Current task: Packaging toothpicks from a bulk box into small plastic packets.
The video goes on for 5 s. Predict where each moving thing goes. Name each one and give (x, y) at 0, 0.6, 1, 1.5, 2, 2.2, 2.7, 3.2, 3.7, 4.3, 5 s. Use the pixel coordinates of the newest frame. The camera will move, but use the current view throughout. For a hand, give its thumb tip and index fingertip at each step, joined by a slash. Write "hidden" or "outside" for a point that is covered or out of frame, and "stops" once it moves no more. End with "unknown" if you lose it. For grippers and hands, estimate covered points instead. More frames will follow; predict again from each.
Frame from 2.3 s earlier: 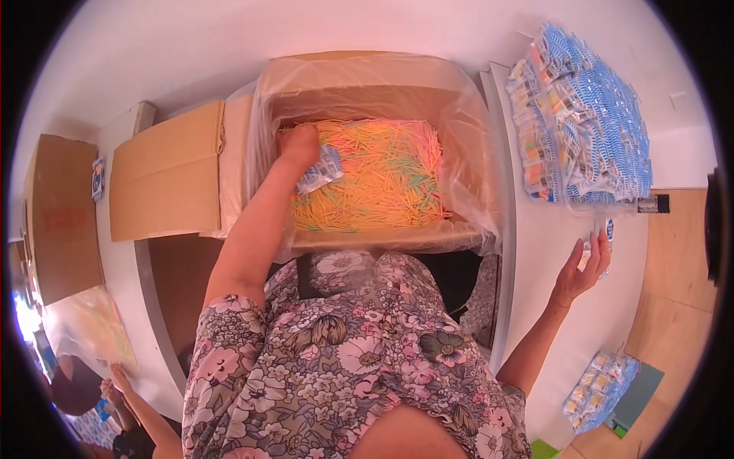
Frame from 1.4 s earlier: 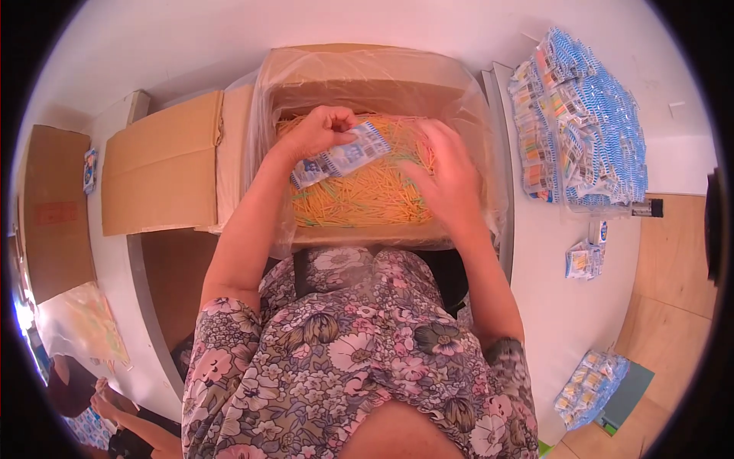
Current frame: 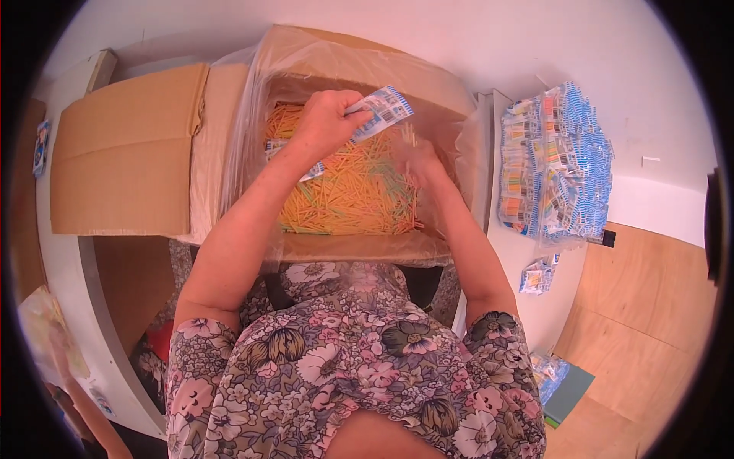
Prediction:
blue and white toothpick packet: (377, 112) (381, 142) (403, 178) (398, 185) (375, 198) (389, 177) (395, 175) (405, 171) (509, 271) (539, 280) (533, 281)
blue and white toothpick packet: (298, 164) (298, 164) (298, 164) (298, 164) (298, 164) (298, 164) (298, 164) (298, 164) (298, 164) (309, 159) (372, 132)
bunch of yellow and green toothpicks: (408, 138) (427, 124) (412, 142) (422, 160) (434, 192) (409, 220) (442, 181) (426, 175) hidden hidden hidden
left hand: (367, 117)/(362, 115) (378, 147)/(382, 145) (391, 188)/(398, 184) (390, 192)/(399, 186) (373, 201)/(376, 202) (388, 183)/(390, 184) (388, 180)/(394, 176) (392, 173)/(399, 171) (293, 142)/(289, 127) (292, 135)/(295, 128) (359, 127)/(360, 128)
right hand: (392, 145)/(396, 137) (411, 110)/(397, 118) (398, 134)/(393, 127) (405, 158)/(409, 162) (435, 171)/(433, 182) (404, 218)/(415, 221) (440, 152)/(443, 169) (430, 159)/(439, 156) (522, 273)/(532, 265) (550, 275)/(564, 275) (373, 130)/(375, 120)

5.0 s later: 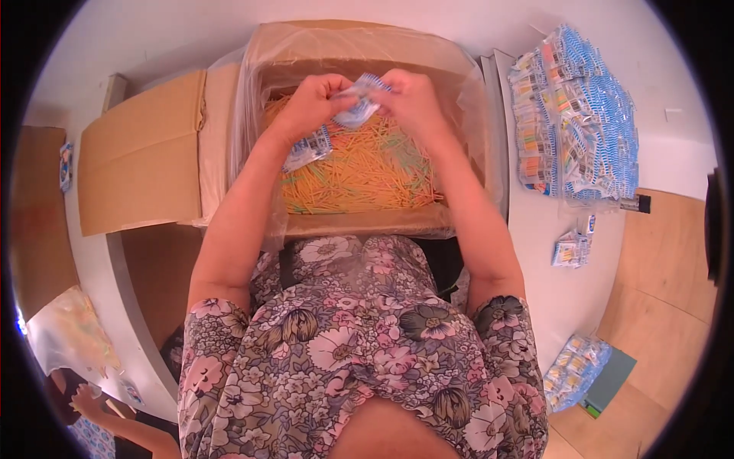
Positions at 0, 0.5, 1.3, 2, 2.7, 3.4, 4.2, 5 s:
blue and white toothpick packet: (359, 101) (367, 90) (365, 92) (367, 93) (363, 95) (381, 136) (391, 159) (385, 183)
bunch of pink and orange toothpicks: hidden hidden (428, 106) (416, 100) (404, 111) (428, 116) (406, 111) (418, 132)
left hand: (355, 103)/(357, 104) (361, 87)/(363, 89) (358, 90)/(359, 92) (357, 91)/(358, 94) (356, 94)/(359, 97) (372, 123)/(377, 126) (393, 157)/(394, 158) (386, 176)/(387, 175)
right hand: (369, 103)/(372, 94) (418, 135)/(423, 137) (428, 125)/(428, 126) (396, 103)/(399, 107) (385, 100)/(388, 104) (443, 77)/(432, 97) (402, 96)/(401, 123) (431, 94)/(415, 121)

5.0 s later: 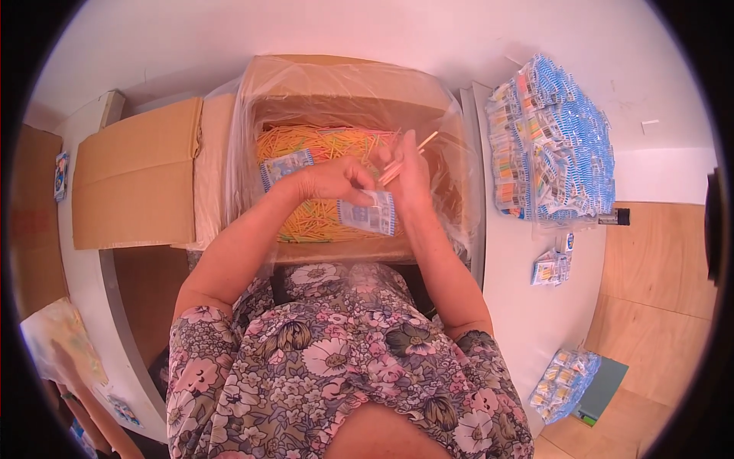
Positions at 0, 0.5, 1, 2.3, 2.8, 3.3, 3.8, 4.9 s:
blue and white toothpick packet: (368, 212) (368, 209) (376, 210) (380, 202) (375, 195) (377, 167) (388, 180) (388, 168)
bunch of pink and orange toothpicks: (400, 164) (403, 165) (395, 156) (388, 159) (409, 167) (418, 206) (419, 169) (414, 154)
left hand: (369, 205)/(370, 205) (368, 202)/(372, 199) (373, 203)/(381, 196) (374, 192)/(379, 189) (375, 189)/(378, 187) (369, 170)/(372, 167) (372, 181)/(380, 176) (372, 170)/(377, 167)
right hand: (412, 128)/(397, 153) (416, 133)/(404, 157) (399, 136)/(382, 165) (381, 163)/(370, 158) (403, 150)/(405, 161) (406, 194)/(414, 201) (416, 143)/(424, 159) (404, 130)/(412, 145)

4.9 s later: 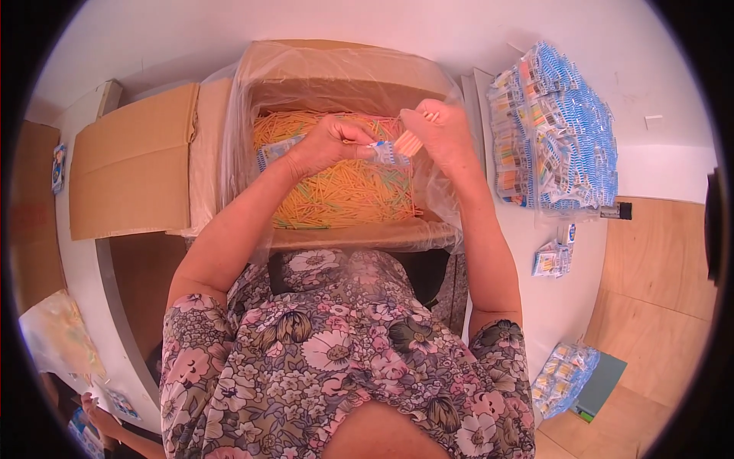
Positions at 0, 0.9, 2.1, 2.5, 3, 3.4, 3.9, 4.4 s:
blue and white toothpick packet: (387, 154) (410, 187) (538, 263) stops
blue and white toothpick packet: (280, 153) (280, 153) (335, 139) (348, 108) (314, 137) (346, 105) (344, 96) (345, 95)
left hand: (370, 155)/(375, 152) (341, 154)/(342, 153) (329, 140)/(331, 137) (333, 108)/(329, 112) (293, 129)/(294, 130) (326, 108)/(326, 108) (325, 95)/(320, 99) (325, 94)/(321, 97)
right hand: (403, 114)/(411, 130) (436, 196)/(439, 177) (366, 145)/(374, 133) (387, 139)/(393, 137) (377, 152)/(376, 137) (375, 153)/(372, 148) (377, 137)/(373, 138) (364, 113)/(365, 121)

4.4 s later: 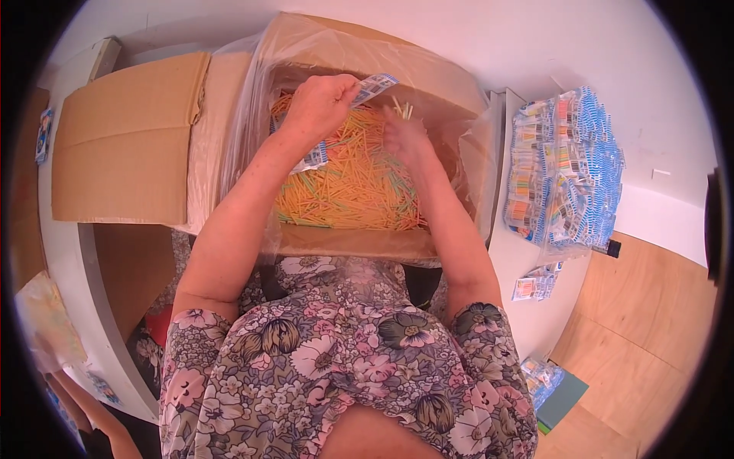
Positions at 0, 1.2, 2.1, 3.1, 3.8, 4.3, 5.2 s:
blue and white toothpick packet: (370, 88) (385, 140) (401, 147) (400, 188) (390, 182) (402, 164) (408, 155)
bunch of yellow and green toothpicks: (401, 115) (445, 138) (455, 146) (413, 161) (430, 172) (452, 197) (450, 207)
left hand: (354, 88)/(348, 89) (383, 127)/(387, 133) (386, 151)/(389, 147) (395, 182)/(399, 179) (388, 178)/(391, 177) (391, 161)/(394, 158) (391, 153)/(397, 152)
right hand: (385, 111)/(385, 119) (443, 117)/(433, 127) (463, 123)/(440, 108) (456, 135)/(436, 119) (423, 158)/(426, 163) (449, 164)/(453, 183) (437, 177)/(446, 193)

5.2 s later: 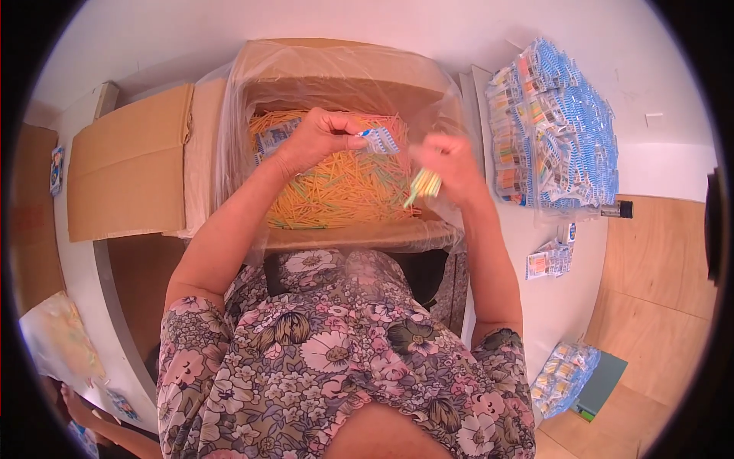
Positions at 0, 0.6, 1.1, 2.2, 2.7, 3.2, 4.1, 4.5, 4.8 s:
blue and white toothpick packet: (377, 141) (375, 147) (369, 162) (385, 164) (377, 202) (380, 183) (384, 163) (379, 148) (373, 156)
bunch of yellow and green toothpicks: (427, 181) (403, 202) (406, 200) (395, 214) (420, 172) (433, 170) (427, 166) (422, 186) (420, 182)
left hand: (361, 142)/(367, 140) (361, 148)/(364, 147) (359, 154)/(362, 154) (367, 165)/(372, 163) (367, 198)/(372, 196) (366, 184)/(369, 181) (367, 167)/(377, 163) (368, 151)/(371, 152) (369, 151)/(369, 157)
right hand: (407, 154)/(420, 169) (388, 184)/(401, 189) (393, 182)/(407, 190) (391, 205)/(397, 205) (413, 151)/(421, 163) (427, 148)/(434, 162) (415, 142)/(427, 154) (406, 166)/(416, 174) (405, 171)/(420, 177)

